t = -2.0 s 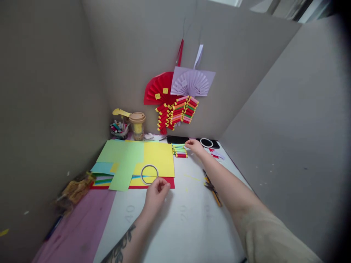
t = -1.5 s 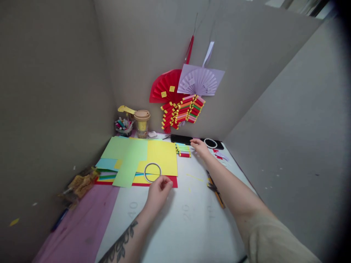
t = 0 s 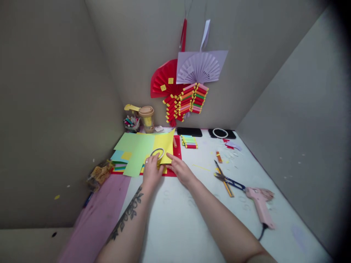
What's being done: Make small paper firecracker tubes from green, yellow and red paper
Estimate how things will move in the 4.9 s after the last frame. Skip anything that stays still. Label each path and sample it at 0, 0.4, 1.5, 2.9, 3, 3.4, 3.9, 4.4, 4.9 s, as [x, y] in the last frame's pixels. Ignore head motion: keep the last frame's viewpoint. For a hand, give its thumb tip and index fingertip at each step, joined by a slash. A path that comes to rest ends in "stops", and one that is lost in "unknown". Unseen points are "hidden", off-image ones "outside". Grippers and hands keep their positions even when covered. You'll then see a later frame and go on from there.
large yellow paper sheet: [156, 148] [141, 141] [129, 144] [130, 144] [130, 144] [130, 144] [129, 145] [118, 141] [154, 151]
left hand: [160, 164]/[160, 155] [141, 155]/[139, 154] [127, 159]/[127, 156] [129, 157]/[128, 155] [129, 157]/[128, 155] [129, 157]/[128, 155] [129, 157]/[128, 155] [120, 156]/[117, 152] [161, 167]/[160, 162]
right hand: [171, 161]/[167, 154] [170, 161]/[170, 155] [170, 153]/[170, 149] [183, 153]/[186, 140] [182, 149]/[184, 137] [181, 142]/[183, 132] [181, 142]/[182, 131] [169, 152]/[167, 149] [172, 151]/[169, 149]

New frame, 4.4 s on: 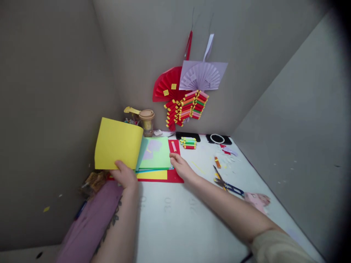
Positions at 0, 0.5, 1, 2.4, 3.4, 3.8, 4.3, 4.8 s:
thin roll of tape: hidden [159, 162] [151, 157] [101, 161] [135, 169] stops
large yellow paper sheet: [118, 145] [155, 157] [156, 158] [142, 166] stops
notched light green paper sheet: hidden [133, 159] [133, 159] [131, 155] [136, 147] [135, 147] [134, 147] [136, 150]
left hand: [120, 160]/[115, 156] [161, 172]/[160, 167] [147, 161]/[148, 161] [119, 168]/[123, 160] [146, 174]/[147, 175] stops
right hand: [170, 157]/[168, 153] [173, 155]/[170, 154] [173, 163]/[172, 153] [136, 157]/[136, 152] [143, 153]/[143, 143] [142, 153]/[140, 144] [138, 153]/[139, 139] unknown

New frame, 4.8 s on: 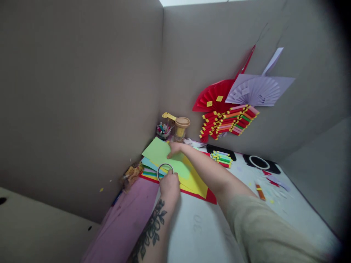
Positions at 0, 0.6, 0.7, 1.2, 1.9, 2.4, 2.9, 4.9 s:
thin roll of tape: [165, 172] [165, 174] [165, 175] [162, 176] [165, 176] [166, 176] [165, 177] [154, 199]
notched light green paper sheet: [168, 153] [171, 158] [173, 161] [180, 173] [179, 169] [184, 162] [188, 162] hidden
light green paper sheet: [163, 151] [168, 156] [170, 158] [178, 171] [179, 168] [184, 162] [187, 162] hidden
light blue paper sheet: [148, 162] [148, 162] [148, 162] [148, 162] [148, 162] [148, 162] [148, 162] [171, 154]
left hand: [176, 180]/[176, 181] [178, 176]/[176, 178] [177, 176]/[176, 176] [178, 178]/[173, 171] [178, 178]/[177, 171] [180, 182]/[178, 175] [180, 183]/[178, 174] [167, 179]/[165, 159]

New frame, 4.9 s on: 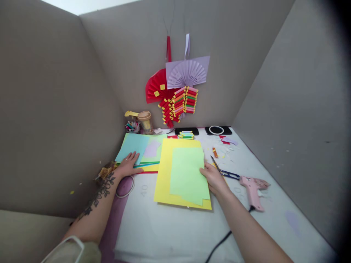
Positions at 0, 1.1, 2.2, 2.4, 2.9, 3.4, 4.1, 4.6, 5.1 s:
large yellow paper sheet: hidden [182, 177] [137, 169] [143, 158] [173, 150] [173, 152] [173, 152] [171, 154] [145, 146]
notched light green paper sheet: hidden [187, 179] hidden hidden [191, 152] hidden hidden [203, 163] [210, 173]
light green paper sheet: hidden [186, 178] hidden hidden hidden hidden hidden hidden [211, 169]
light blue paper sheet: [132, 148] [183, 172] [160, 187] [159, 171] [175, 167] [177, 170] [178, 168] [177, 170] [159, 159]
left hand: [142, 170]/[138, 154] [170, 175]/[159, 161] [145, 182]/[142, 174] [146, 174]/[142, 165] [161, 171]/[159, 166] [158, 173]/[157, 163] [159, 171]/[158, 168] [159, 171]/[159, 166] [143, 162]/[140, 157]

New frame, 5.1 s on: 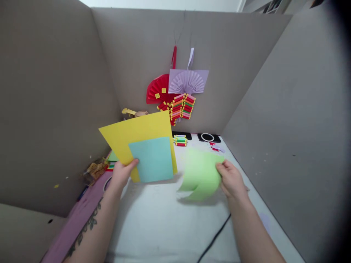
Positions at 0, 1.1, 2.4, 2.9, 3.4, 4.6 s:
large yellow paper sheet: [141, 144] [136, 149] [131, 153] [131, 150] [131, 139] [134, 136]
notched light green paper sheet: [201, 175] [192, 197] [144, 151] [140, 148] [147, 143] [151, 142]
light green paper sheet: [202, 172] [193, 197] [144, 151] [140, 148] hidden hidden
light blue paper sheet: [153, 159] [144, 149] hidden [141, 150] hidden hidden
orange-topped bunch of small paper squares: hidden hidden hidden hidden [129, 156] [124, 150]
left hand: [138, 160]/[135, 155] [137, 155]/[132, 153] [137, 158]/[133, 155] [138, 161]/[138, 159] [131, 160]/[128, 153] [123, 150]/[119, 147]
right hand: [214, 164]/[212, 162] [197, 175]/[196, 171] [162, 150]/[165, 144] [142, 165]/[141, 155] [149, 151]/[147, 152] [148, 153]/[146, 150]

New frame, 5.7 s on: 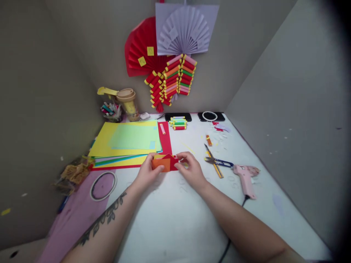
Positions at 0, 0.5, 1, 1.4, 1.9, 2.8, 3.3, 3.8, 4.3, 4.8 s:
orange-topped bunch of small paper squares: [162, 164] [164, 164] [163, 162] [180, 181] [181, 176] [143, 139] stops
small red paper square: [173, 162] [176, 162] [193, 199] [193, 199] [193, 199] [199, 200] [193, 212] stops
small yellow paper square: hidden hidden hidden hidden [190, 165] [193, 159] [184, 168] [177, 164] [170, 159] [169, 155]
blue-handled snips: [219, 162] [219, 162] [219, 162] [219, 162] [219, 162] [219, 162] [219, 162] [219, 162] [220, 161] [232, 158]
yellow and black pen: [214, 161] [214, 161] [214, 161] [214, 161] [214, 161] [214, 161] [214, 161] [214, 161] [214, 158] [221, 159]
left hand: [163, 166]/[160, 157] [164, 168]/[161, 157] [162, 166]/[158, 150] [175, 181]/[176, 161] [176, 179]/[176, 164] [195, 210]/[202, 192] [178, 175]/[183, 170] [170, 168]/[174, 163] [165, 163]/[165, 159] [160, 160]/[161, 155]
right hand: [176, 165]/[177, 158] [183, 158]/[183, 158] [190, 167]/[189, 162] [182, 171]/[184, 177] [198, 160]/[196, 163] [198, 160]/[199, 158] [186, 169]/[188, 163] [186, 169]/[186, 177] [210, 167]/[207, 154] [191, 175]/[181, 166]

